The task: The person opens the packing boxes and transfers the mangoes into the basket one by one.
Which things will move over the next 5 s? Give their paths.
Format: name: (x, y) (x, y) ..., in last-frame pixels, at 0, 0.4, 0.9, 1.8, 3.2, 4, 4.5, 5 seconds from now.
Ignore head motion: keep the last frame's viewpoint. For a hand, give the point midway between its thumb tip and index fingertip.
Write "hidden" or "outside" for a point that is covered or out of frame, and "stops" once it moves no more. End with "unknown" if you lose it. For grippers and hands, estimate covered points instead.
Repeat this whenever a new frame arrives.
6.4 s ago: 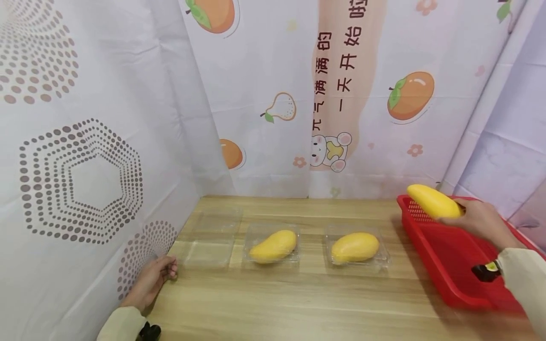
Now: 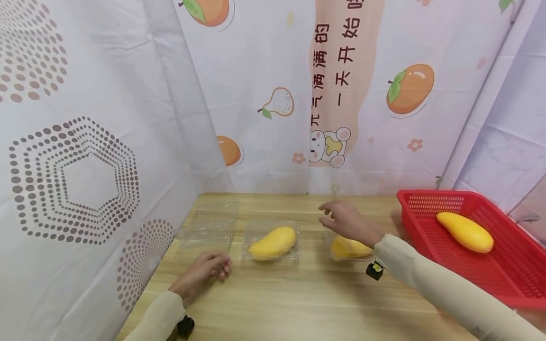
left hand: (226, 264) (233, 262) (239, 259) (241, 259) stops
right hand: (318, 217) (304, 224) (287, 233) (254, 250) (244, 262) (247, 258) stops

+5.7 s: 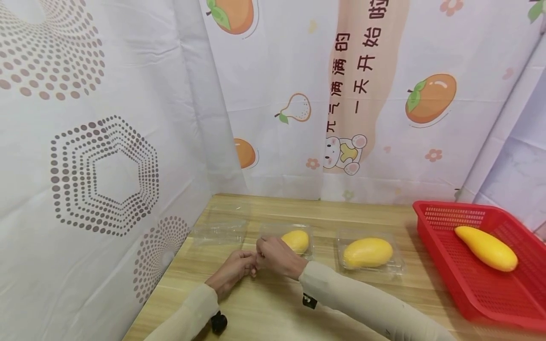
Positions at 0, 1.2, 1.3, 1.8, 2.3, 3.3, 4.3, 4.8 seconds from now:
right hand: (258, 259) (276, 254) (277, 254) (293, 255) (295, 256) (300, 237) (307, 223) (309, 215)

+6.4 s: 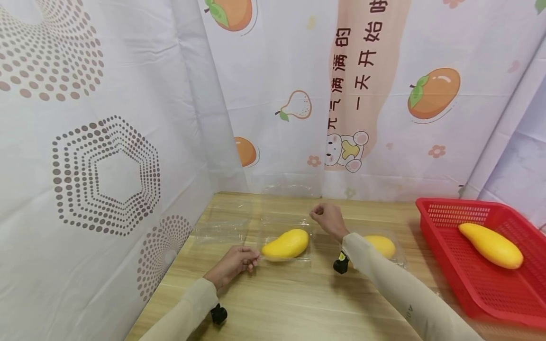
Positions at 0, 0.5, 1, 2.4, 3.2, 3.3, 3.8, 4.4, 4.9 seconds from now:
right hand: (310, 216) (312, 224) (313, 229) (315, 227) (290, 232) (288, 235) (292, 246) stops

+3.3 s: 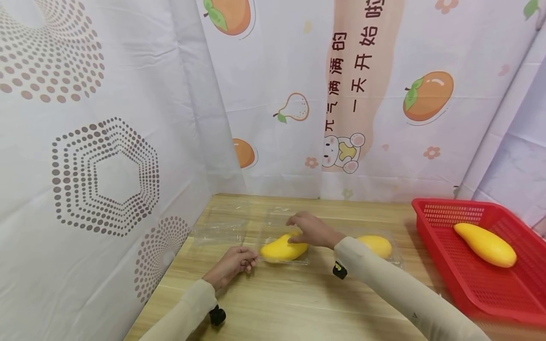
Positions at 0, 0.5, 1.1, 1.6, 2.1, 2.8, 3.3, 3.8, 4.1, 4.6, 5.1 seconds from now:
yellow mango: (285, 248) (284, 248) (284, 247) (284, 247) (285, 248) (285, 245) (287, 241) (292, 237) (295, 235) (300, 230) (308, 227)
right hand: (286, 236) (290, 246) (290, 247) (290, 249) (291, 250) (293, 245) (296, 242) (300, 239) (303, 237) (310, 233) (317, 230)

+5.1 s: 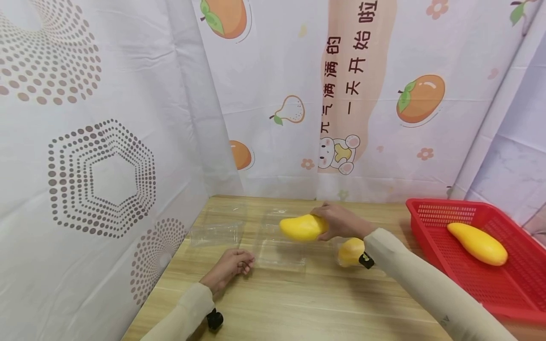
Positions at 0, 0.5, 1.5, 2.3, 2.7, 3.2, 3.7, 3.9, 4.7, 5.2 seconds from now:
yellow mango: (304, 227) (310, 225) (328, 218) (348, 213) (362, 212) (372, 211) (382, 209) (385, 209) (404, 210) (414, 207)
right hand: (313, 230) (320, 228) (338, 222) (356, 220) (370, 219) (382, 219) (390, 217) (393, 217) (411, 218) (420, 216)

